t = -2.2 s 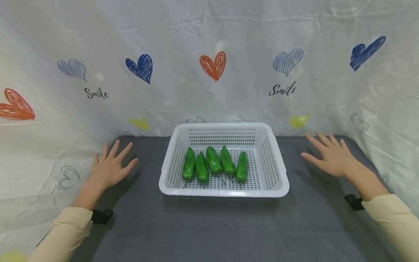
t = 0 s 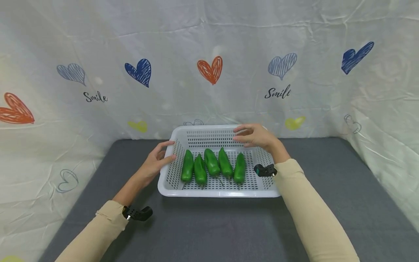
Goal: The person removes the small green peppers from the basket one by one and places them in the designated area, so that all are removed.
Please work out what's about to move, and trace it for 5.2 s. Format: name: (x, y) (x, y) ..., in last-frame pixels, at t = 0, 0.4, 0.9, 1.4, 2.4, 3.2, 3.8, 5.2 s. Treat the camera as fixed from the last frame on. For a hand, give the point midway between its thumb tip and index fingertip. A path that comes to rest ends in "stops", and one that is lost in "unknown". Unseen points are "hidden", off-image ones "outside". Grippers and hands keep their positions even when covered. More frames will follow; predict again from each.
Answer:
small green pepper: (225, 163) (225, 163) (225, 163) (225, 163) (224, 165) (224, 163) (223, 159) (260, 137)
right hand: (233, 136) (229, 139) (223, 143) (220, 147) (214, 153) (215, 151) (215, 145) (253, 118)

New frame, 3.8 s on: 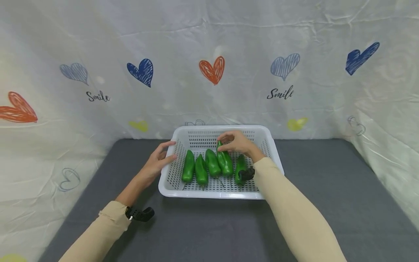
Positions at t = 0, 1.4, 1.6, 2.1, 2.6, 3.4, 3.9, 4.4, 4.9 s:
small green pepper: (225, 159) (261, 138) (271, 139) (293, 142) (316, 144) (322, 149) (314, 152) (307, 153) (297, 154)
right hand: (216, 146) (255, 119) (266, 119) (291, 121) (317, 125) (319, 132) (309, 136) (302, 137) (292, 139)

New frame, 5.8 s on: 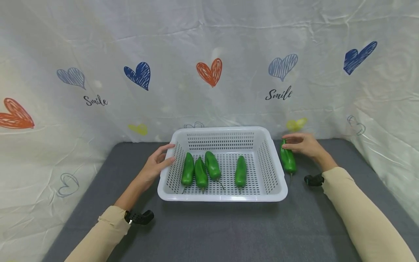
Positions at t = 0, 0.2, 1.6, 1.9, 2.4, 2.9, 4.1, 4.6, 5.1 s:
right hand: (281, 142) (282, 142) (296, 144) (299, 140) (298, 133) (293, 127) (247, 116) (230, 123) (221, 131)

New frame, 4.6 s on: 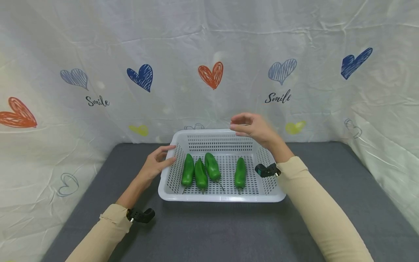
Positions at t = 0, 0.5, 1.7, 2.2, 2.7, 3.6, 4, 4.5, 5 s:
right hand: (230, 125) (222, 133) (216, 148) (208, 153) (202, 157) (203, 159) (204, 157) (202, 153) (203, 148)

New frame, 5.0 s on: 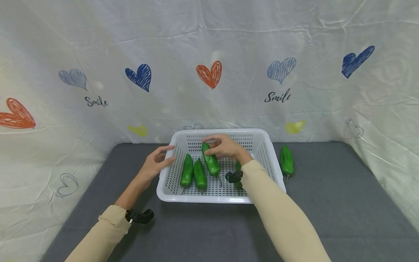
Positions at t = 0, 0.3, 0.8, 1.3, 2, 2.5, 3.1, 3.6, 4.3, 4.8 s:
small green pepper: (211, 159) (210, 157) (210, 152) (213, 148) (219, 141) (228, 141) (249, 142) (266, 141) (293, 144) (304, 150)
right hand: (202, 148) (202, 144) (203, 138) (206, 134) (213, 126) (223, 126) (243, 127) (262, 125) (289, 127) (301, 135)

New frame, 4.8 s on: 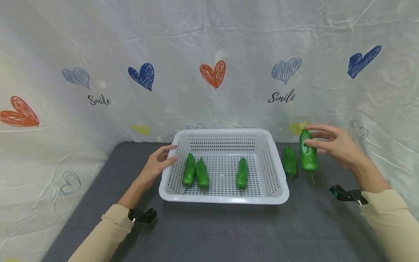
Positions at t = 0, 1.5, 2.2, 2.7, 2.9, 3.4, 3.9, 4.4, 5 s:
small green pepper: (308, 151) (306, 159) (305, 161) stops
right hand: (305, 136) (302, 146) (300, 148) (299, 150) (299, 150) (304, 148) (308, 145) (308, 140) (299, 135)

